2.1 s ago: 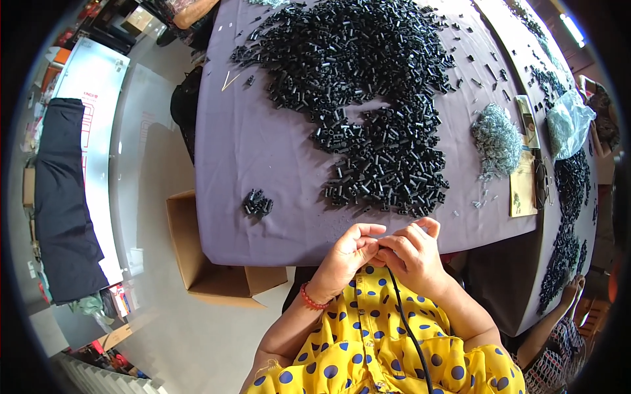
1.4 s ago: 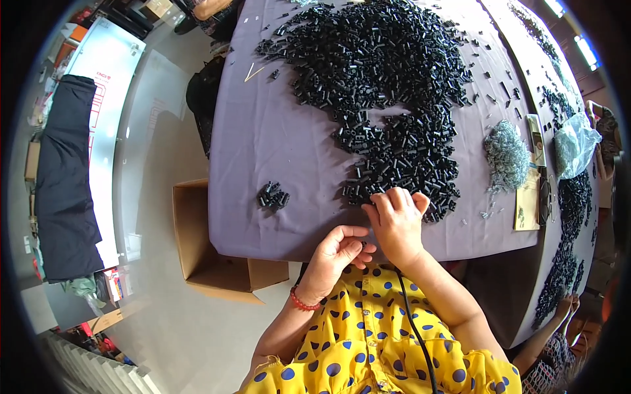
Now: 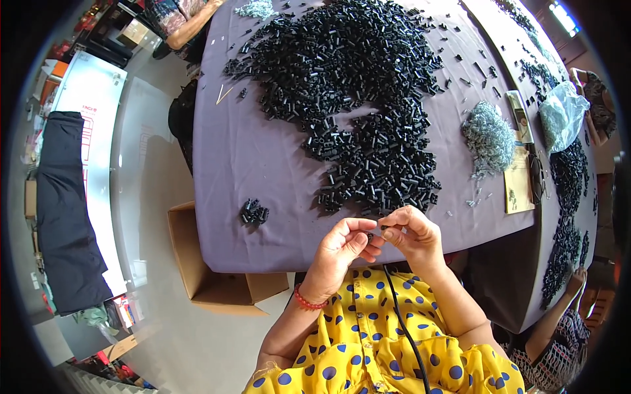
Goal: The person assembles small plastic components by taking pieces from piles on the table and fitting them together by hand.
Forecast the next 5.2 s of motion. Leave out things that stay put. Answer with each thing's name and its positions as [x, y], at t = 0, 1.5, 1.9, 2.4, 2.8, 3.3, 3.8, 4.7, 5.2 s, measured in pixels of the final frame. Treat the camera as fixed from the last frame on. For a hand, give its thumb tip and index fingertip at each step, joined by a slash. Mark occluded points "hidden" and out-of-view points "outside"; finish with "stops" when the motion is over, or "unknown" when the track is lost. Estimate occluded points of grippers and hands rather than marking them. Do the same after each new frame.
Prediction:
black plastic clip half: [384, 229] [380, 235] [380, 236] [378, 239] [376, 237] [379, 233] [374, 233] [375, 241] hidden
left hand: [363, 233]/[373, 226] [364, 241]/[370, 229] [364, 241]/[369, 228] [364, 242]/[371, 230] [365, 238]/[369, 226] [369, 230]/[375, 218] [366, 233]/[371, 218] [368, 240]/[375, 227] [329, 227]/[315, 210]
right hand: [384, 232]/[382, 222] [386, 234]/[381, 228] [385, 234]/[380, 227] [382, 236]/[378, 235] [377, 241]/[376, 231] [372, 246]/[375, 220] [369, 250]/[372, 222] [371, 255]/[372, 233] [376, 246]/[371, 223]

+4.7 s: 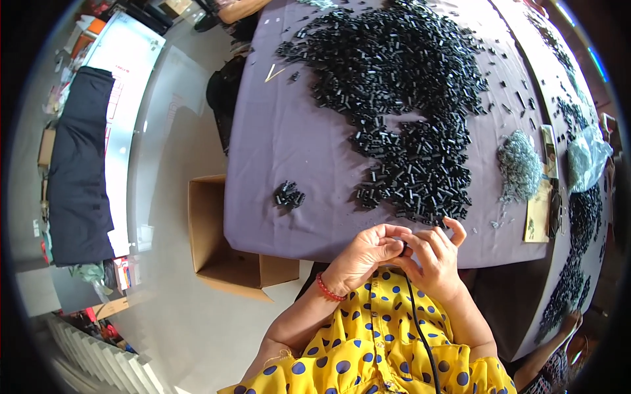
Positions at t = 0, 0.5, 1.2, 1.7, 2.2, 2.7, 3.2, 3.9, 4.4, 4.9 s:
left hand: [399, 241]/[406, 231] [364, 222]/[352, 203] [292, 203]/[275, 191] [378, 202]/[375, 184] [393, 210]/[390, 199] [398, 205]/[397, 197] [400, 220]/[399, 209] [407, 239]/[416, 229] stops
right hand: [398, 257]/[405, 235] [404, 248]/[405, 225] [407, 249]/[403, 240] [422, 240]/[421, 226] [424, 232]/[420, 214] [425, 242]/[422, 224] [473, 234]/[478, 229] [452, 237]/[456, 230] [429, 245]/[433, 235] [429, 245]/[434, 226]

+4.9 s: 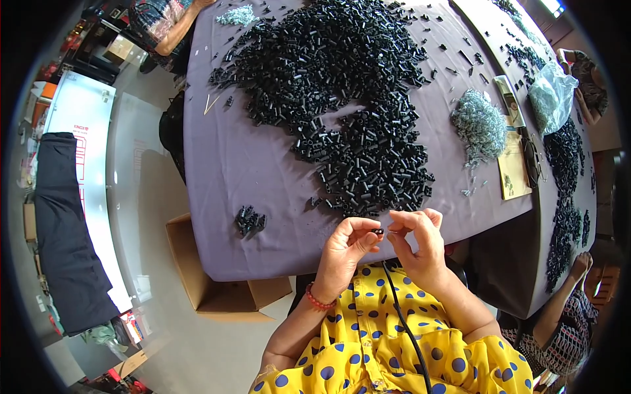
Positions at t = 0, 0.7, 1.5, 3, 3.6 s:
black plastic clip half: [378, 231] [381, 234] [353, 246] [371, 231] [374, 233]
left hand: [373, 235]/[376, 224] [375, 238]/[379, 228] [348, 249]/[351, 242] [367, 236]/[367, 227] [369, 237]/[369, 229]
right hand: [396, 234]/[394, 215] [393, 235]/[389, 225] [361, 221]/[357, 208] [392, 217]/[387, 215] [390, 220]/[385, 211]

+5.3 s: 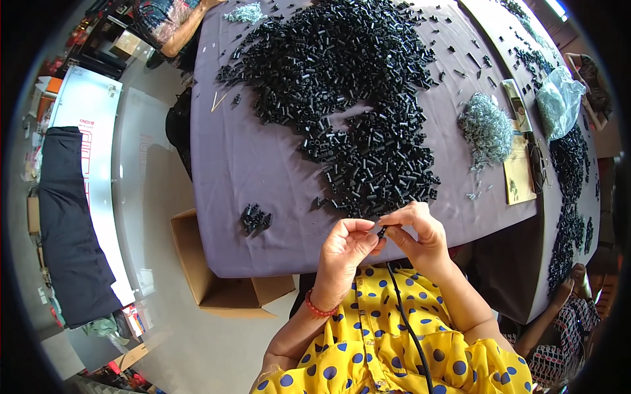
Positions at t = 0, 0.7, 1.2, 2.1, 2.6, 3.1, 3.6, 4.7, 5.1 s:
left hand: [373, 235]/[371, 226] [374, 230]/[374, 221] [371, 229]/[373, 220] [369, 232]/[371, 217] [370, 235]/[373, 219] [370, 234]/[374, 218] [373, 237]/[377, 223] [307, 211]/[303, 200] [327, 205]/[327, 194]
right hand: [389, 231]/[388, 218] [388, 228]/[385, 217] [379, 241]/[381, 216] [377, 246]/[378, 220] [376, 249]/[379, 226] [377, 248]/[376, 225] [376, 249]/[379, 232] [389, 242]/[383, 236] [390, 246]/[384, 239]

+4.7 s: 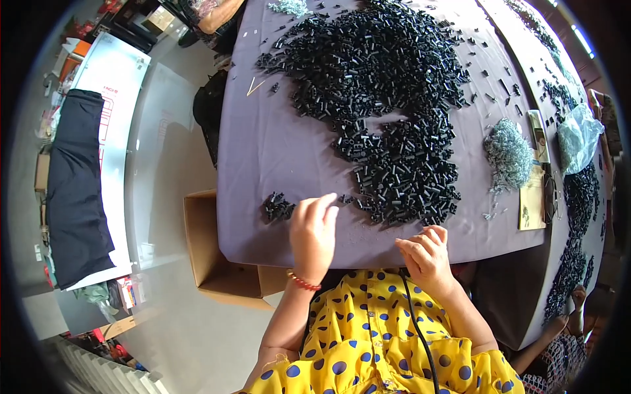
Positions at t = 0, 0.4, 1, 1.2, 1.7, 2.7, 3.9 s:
left hand: [331, 207]/[329, 196] [350, 204]/[352, 193] [355, 209]/[357, 197] [358, 208]/[359, 199] [369, 229]/[369, 218] [386, 235]/[396, 230] [394, 241]/[395, 232]
right hand: [404, 249]/[401, 241] [405, 253]/[401, 245] [405, 253]/[402, 245] [414, 251]/[411, 242] [487, 221]/[492, 217] [482, 213]/[482, 214] [413, 241]/[415, 225]

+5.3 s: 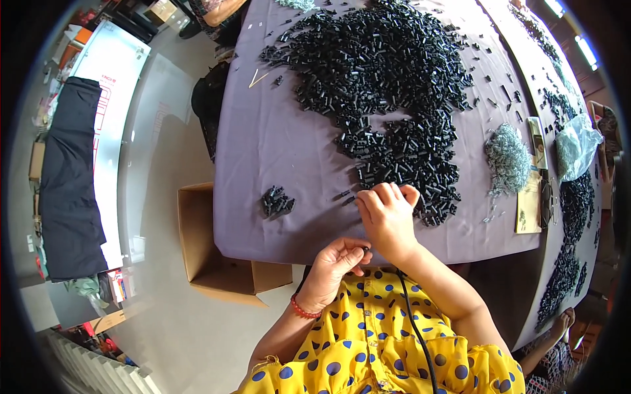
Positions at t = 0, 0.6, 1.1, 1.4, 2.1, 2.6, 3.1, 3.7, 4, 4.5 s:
black plastic clip half: [366, 250] [368, 248] [395, 239] [393, 239] [393, 240] [393, 240] [395, 241] [394, 242] [394, 242] hidden
left hand: [359, 251]/[367, 244] [362, 248]/[370, 243] [388, 238]/[395, 233] stops
right hand: [360, 202]/[361, 198] [366, 205]/[371, 200] [417, 227]/[414, 219] [414, 230]/[410, 221] [412, 229]/[408, 220] [413, 228]/[410, 220] [409, 231]/[405, 223] [424, 226]/[415, 216] [420, 225]/[412, 216] [406, 232]/[402, 223]

